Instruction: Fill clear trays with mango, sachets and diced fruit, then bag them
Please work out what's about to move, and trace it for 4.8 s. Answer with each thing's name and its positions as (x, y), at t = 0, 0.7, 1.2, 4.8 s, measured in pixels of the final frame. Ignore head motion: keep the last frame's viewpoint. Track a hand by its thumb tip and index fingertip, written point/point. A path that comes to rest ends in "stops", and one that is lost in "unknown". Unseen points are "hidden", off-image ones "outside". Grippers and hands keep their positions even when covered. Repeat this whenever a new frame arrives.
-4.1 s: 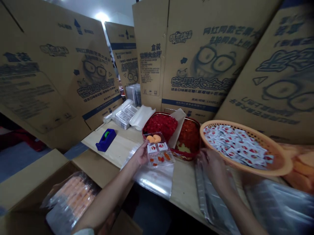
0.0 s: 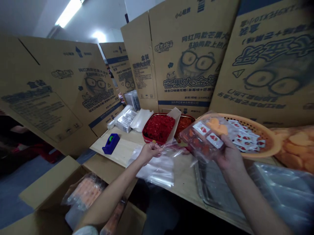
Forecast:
clear compartment tray with snacks: hidden (200, 129) (196, 135) hidden
clear plastic tray lid: hidden (200, 127) (196, 133) hidden
clear plastic bag: (164, 159) (173, 167) (167, 169) hidden
left hand: (164, 149)/(160, 151) (169, 158)/(165, 157) (165, 153)/(161, 154) unknown

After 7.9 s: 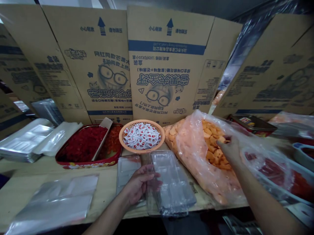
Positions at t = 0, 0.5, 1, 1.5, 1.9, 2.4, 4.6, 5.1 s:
clear compartment tray: (168, 178) (153, 183) (143, 184) (140, 184) (139, 185) (135, 181) (75, 172) (78, 169)
orange mango slices: (222, 140) (158, 156) (137, 164) (133, 165) (135, 167) (135, 163) (68, 159) (71, 159)
left hand: (155, 175)/(153, 168) (145, 181)/(145, 171) (134, 184)/(134, 173) (133, 189)/(134, 174) (133, 189)/(133, 176) (127, 184)/(130, 171) (60, 181)/(67, 163) (61, 181)/(69, 163)
right hand: (218, 140)/(220, 138) (157, 159)/(153, 153) (144, 162)/(138, 158) (134, 164)/(133, 163) (133, 159)/(135, 160) (143, 163)/(138, 167) unknown

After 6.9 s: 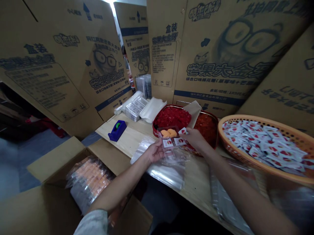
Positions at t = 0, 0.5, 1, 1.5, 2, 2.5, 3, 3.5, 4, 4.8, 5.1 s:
clear compartment tray: (173, 144) (171, 145) (170, 146) (169, 144) (168, 144) (169, 142) (168, 143) (168, 142) (167, 142) (165, 142) (163, 141)
orange mango slices: (169, 133) (166, 133) (166, 133) (164, 131) (163, 132) (163, 132) (163, 131) (163, 131) (163, 132) (160, 131) (157, 130)
white and red sachets: (174, 141) (170, 142) (169, 142) (167, 141) (167, 141) (167, 140) (167, 140) (167, 139) (165, 140) (164, 139) (162, 138)
orange fruit piece: hidden hidden hidden hidden (197, 134) (177, 151) (177, 151) (178, 151) (177, 150) (174, 149) (172, 149)
orange fruit piece: hidden hidden hidden hidden hidden hidden hidden (175, 144) (165, 153) (161, 153) (159, 153)
left hand: (161, 138)/(166, 138) (160, 139)/(164, 138) (160, 140)/(162, 138) (158, 139)/(160, 137) (156, 138)/(160, 137) (155, 137)/(161, 137) (156, 137)/(161, 136) (156, 136)/(162, 136) (156, 136)/(162, 136) (152, 136)/(158, 136) (150, 136)/(156, 136)
right hand: (181, 135)/(180, 135) (241, 128)/(240, 129) (227, 125)/(224, 126) (199, 140)/(195, 141) (197, 137)/(195, 137) (197, 136)/(195, 136) (197, 140)/(196, 140) (178, 147)/(174, 144) (168, 149)/(165, 149) (186, 131)/(184, 131) (179, 133)/(177, 135)

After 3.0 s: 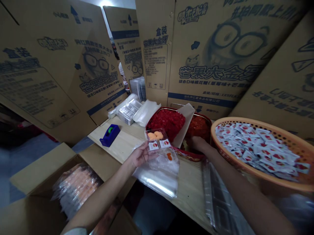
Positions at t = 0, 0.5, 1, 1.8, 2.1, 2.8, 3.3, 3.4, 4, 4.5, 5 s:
clear compartment tray: (160, 148) (161, 147) (159, 147) (158, 146) (155, 146) (160, 149) (160, 149) (161, 149) (167, 155) (168, 157) (168, 157)
orange mango slices: (156, 136) (156, 136) (155, 136) (152, 135) (150, 135) (154, 137) (154, 137) (155, 137) (162, 140) (164, 143) (162, 143)
white and red sachets: (159, 144) (159, 144) (157, 144) (156, 143) (154, 143) (159, 146) (159, 146) (160, 146) (166, 151) (169, 154) (167, 154)
orange fruit piece: (169, 156) (170, 156) (169, 155) (167, 154) (165, 154) (170, 157) (171, 158) (172, 158) (179, 166) (180, 168) (181, 169)
orange fruit piece: hidden (165, 150) (155, 159) (153, 158) (151, 158) (156, 162) (156, 162) (156, 162) (162, 169) (164, 172) (163, 173)
red fruit piece: hidden hidden hidden hidden hidden (175, 137) (171, 144) (167, 153) (172, 167) (177, 173) (174, 170)
left hand: (148, 142)/(153, 141) (148, 141)/(154, 140) (148, 141)/(154, 141) (144, 141)/(150, 140) (142, 141)/(148, 141) (147, 144)/(153, 143) (147, 144)/(153, 142) (147, 144)/(153, 143) (152, 147)/(159, 146) (155, 150)/(161, 149) (154, 150)/(159, 149)
right hand: (191, 143)/(190, 144) (168, 153)/(165, 150) (159, 155)/(155, 155) (179, 135)/(176, 134) (172, 137)/(170, 138) (174, 137)/(173, 136) (172, 147)/(171, 144) (170, 155)/(168, 153) (176, 164)/(170, 159) (177, 172)/(174, 171) (189, 173)/(188, 163)

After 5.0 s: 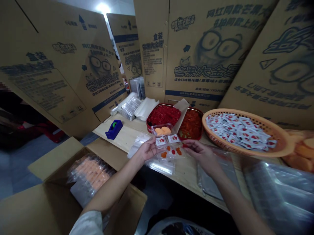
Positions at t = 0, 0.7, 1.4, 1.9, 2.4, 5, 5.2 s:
clear compartment tray: (168, 142) (163, 144) (168, 143) (169, 141) (183, 161) (218, 158) (220, 153)
orange mango slices: (162, 131) (158, 133) (164, 132) (165, 130) (175, 142) (229, 140) (233, 138)
white and red sachets: (167, 140) (162, 142) (168, 141) (169, 139) (182, 154) (220, 153) (222, 150)
orange fruit piece: (179, 151) (173, 154) (179, 153) (180, 149) (195, 174) (218, 175) (217, 168)
orange fruit piece: (164, 155) (158, 157) (164, 156) (166, 153) (176, 172) (197, 156) (198, 149)
red fruit piece: (173, 152) (168, 154) (174, 154) (175, 151) (189, 173) (210, 167) (210, 161)
clear plastic tray lid: (218, 174) (218, 174) (215, 174) (223, 173) (185, 159) (219, 156) (221, 151)
clear plastic bag: (155, 159) (155, 159) (155, 159) (155, 159) (155, 159) (163, 150) (164, 149)
left hand: (155, 137)/(160, 136) (150, 140)/(155, 137) (157, 139)/(160, 137) (158, 136)/(163, 136) (169, 147)/(174, 147) (165, 138)/(165, 139) (167, 136)/(164, 140)
right hand: (184, 148)/(184, 143) (198, 133)/(195, 131) (214, 146)/(211, 146) (211, 135)/(209, 143) (170, 131)/(173, 133) (229, 152)/(228, 146) (232, 150)/(232, 143)

